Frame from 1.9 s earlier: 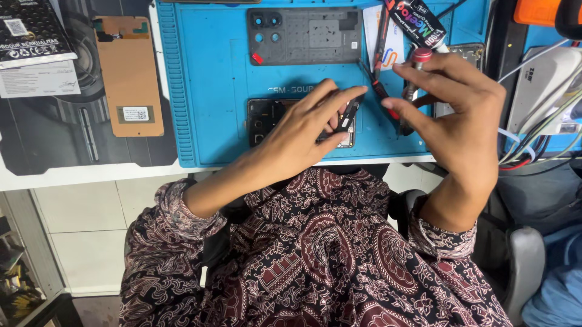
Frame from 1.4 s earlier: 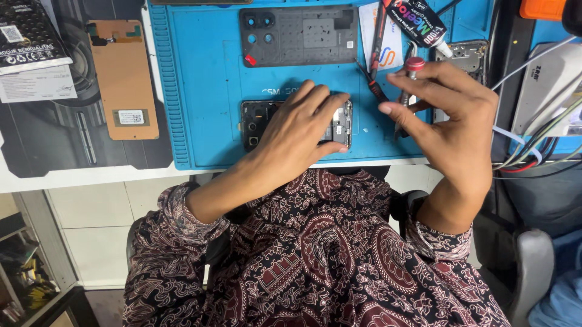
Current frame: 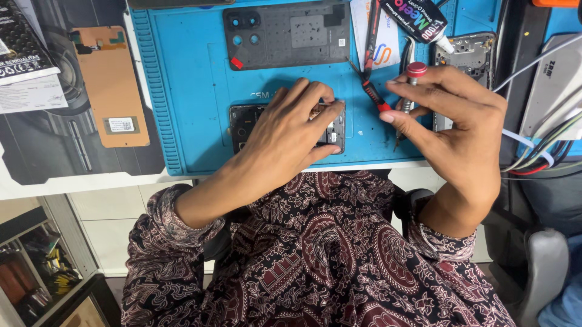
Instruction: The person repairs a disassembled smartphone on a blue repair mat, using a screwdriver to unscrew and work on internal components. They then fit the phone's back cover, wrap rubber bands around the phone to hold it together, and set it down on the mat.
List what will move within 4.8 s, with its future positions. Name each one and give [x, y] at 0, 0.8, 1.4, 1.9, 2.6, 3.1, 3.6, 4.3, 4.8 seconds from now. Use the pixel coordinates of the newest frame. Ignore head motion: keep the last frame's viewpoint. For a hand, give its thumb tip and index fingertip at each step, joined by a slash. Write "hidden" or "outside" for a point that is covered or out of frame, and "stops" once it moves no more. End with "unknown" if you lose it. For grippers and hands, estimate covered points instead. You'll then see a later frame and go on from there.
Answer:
silver screwdriver with red cap: [406, 104] [404, 102] [405, 81] [391, 86] [373, 100] [362, 112] [366, 103] [363, 95] [353, 98]
left hand: [335, 151]/[337, 105] [334, 155]/[335, 111] [337, 156]/[337, 126] [339, 154]/[334, 126] [340, 152]/[338, 127] [346, 149]/[342, 124] [347, 146]/[342, 123] [297, 63]/[294, 56] [281, 35]/[279, 36]
right hand: [385, 117]/[396, 82] [384, 116]/[394, 82] [402, 76]/[418, 56] [388, 80]/[395, 66] [363, 97]/[378, 98] [346, 131]/[365, 105] [357, 107]/[374, 90] [355, 106]/[363, 80] [347, 95]/[348, 77]

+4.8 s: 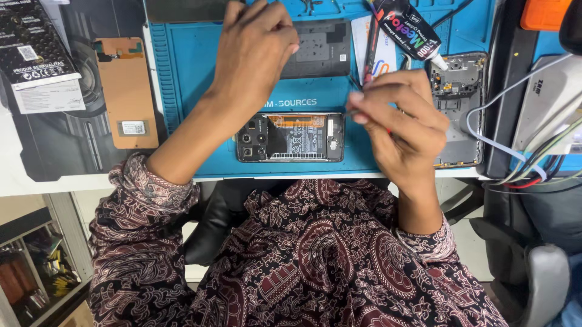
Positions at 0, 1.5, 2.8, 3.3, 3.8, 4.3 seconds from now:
silver screwdriver with red cap: [356, 109] [427, 125] [406, 120] [387, 107] [383, 90] [385, 86]
left hand: [291, 49]/[289, 50] [339, 125]/[331, 108] [341, 129]/[329, 110] [335, 93]/[332, 68] [334, 92]/[326, 84] [336, 91]/[328, 85]
right hand: [351, 105]/[351, 89] [452, 127]/[523, 110] [413, 124]/[474, 104] [380, 104]/[413, 81] [373, 76]/[412, 49] [375, 75]/[416, 42]

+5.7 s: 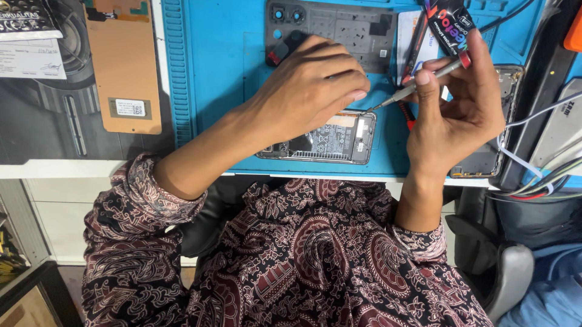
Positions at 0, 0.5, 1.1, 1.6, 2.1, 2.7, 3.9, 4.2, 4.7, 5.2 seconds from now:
silver screwdriver with red cap: [421, 83] [400, 109] [400, 116] [397, 105] [392, 101] [462, 136] [472, 148] [481, 128] [450, 130] [421, 131]
left hand: [361, 96]/[358, 88] [360, 90]/[357, 82] [348, 43]/[345, 38] [346, 43]/[354, 38] [343, 40]/[348, 22] [362, 127]/[370, 112] [384, 141]/[384, 113] [362, 142]/[377, 128] [357, 159]/[359, 133] [354, 181]/[358, 142]
right hand: [420, 71]/[472, 42] [395, 100]/[422, 89] [391, 116]/[405, 107] [393, 106]/[400, 98] [399, 100]/[399, 85] [496, 146]/[565, 129] [491, 156]/[581, 144] [492, 135]/[570, 122] [458, 132]/[512, 117] [417, 130]/[462, 108]

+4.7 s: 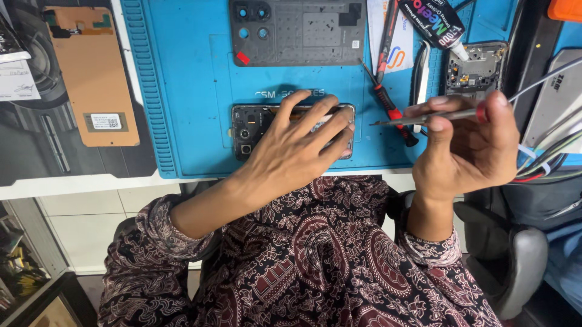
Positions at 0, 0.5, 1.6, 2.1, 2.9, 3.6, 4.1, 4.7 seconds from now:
silver screwdriver with red cap: [432, 118] [399, 122] [372, 131] [371, 124] [373, 133] [414, 122] [406, 126] [431, 133]
left hand: [344, 154]/[344, 128] [342, 177]/[344, 137] [323, 106]/[321, 89] [337, 54]/[329, 44] [341, 126]/[337, 116] [355, 126]/[362, 93] [356, 129]/[361, 103] [354, 129]/[343, 107]
right hand: [441, 119]/[492, 100] [395, 121]/[436, 95] [375, 135]/[376, 132] [374, 125]/[373, 118] [355, 132]/[378, 118] [438, 127]/[475, 106] [427, 119]/[453, 102] [442, 135]/[503, 125]

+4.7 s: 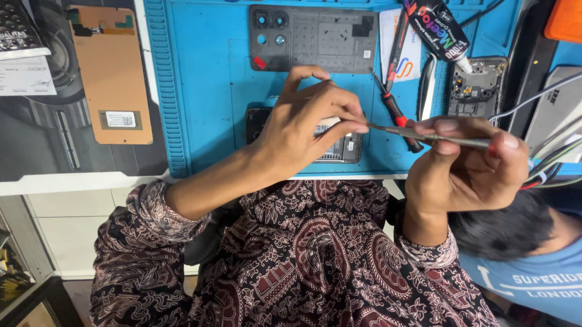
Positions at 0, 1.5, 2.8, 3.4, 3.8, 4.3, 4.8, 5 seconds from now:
silver screwdriver with red cap: [436, 138] [380, 123] [363, 134] [373, 123] [427, 138] [432, 144] [428, 149] [410, 152]
left hand: [361, 134]/[352, 111] [348, 109]/[349, 75] [311, 17]/outside [340, 124]/[337, 116] [357, 135]/[359, 108] [361, 141]/[367, 115] [359, 142]/[373, 122] [364, 145]/[375, 120]
right hand: [447, 140]/[505, 132] [388, 120]/[396, 100] [351, 133]/[370, 119] [373, 126]/[375, 112] [451, 145]/[500, 126] [459, 156]/[520, 134] [454, 156]/[508, 140] [417, 143]/[456, 135]

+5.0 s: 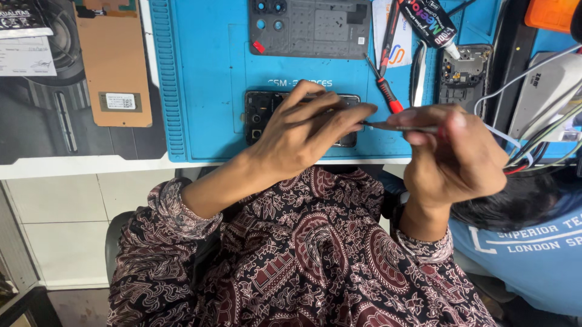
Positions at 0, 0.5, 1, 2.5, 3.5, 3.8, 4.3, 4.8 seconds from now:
silver screwdriver with red cap: [407, 128] [378, 114] [365, 133] [354, 132] [425, 110] [420, 117] [404, 117] [377, 116]
left hand: [361, 131]/[372, 104] [341, 99]/[343, 62] [320, 48]/[324, 38] unknown
right hand: [413, 122]/[451, 106] [380, 108]/[392, 88] [360, 133]/[366, 119] [332, 133]/[357, 113] [449, 118]/[494, 101] [443, 123]/[489, 107] [416, 111]/[448, 95] [381, 109]/[394, 91]

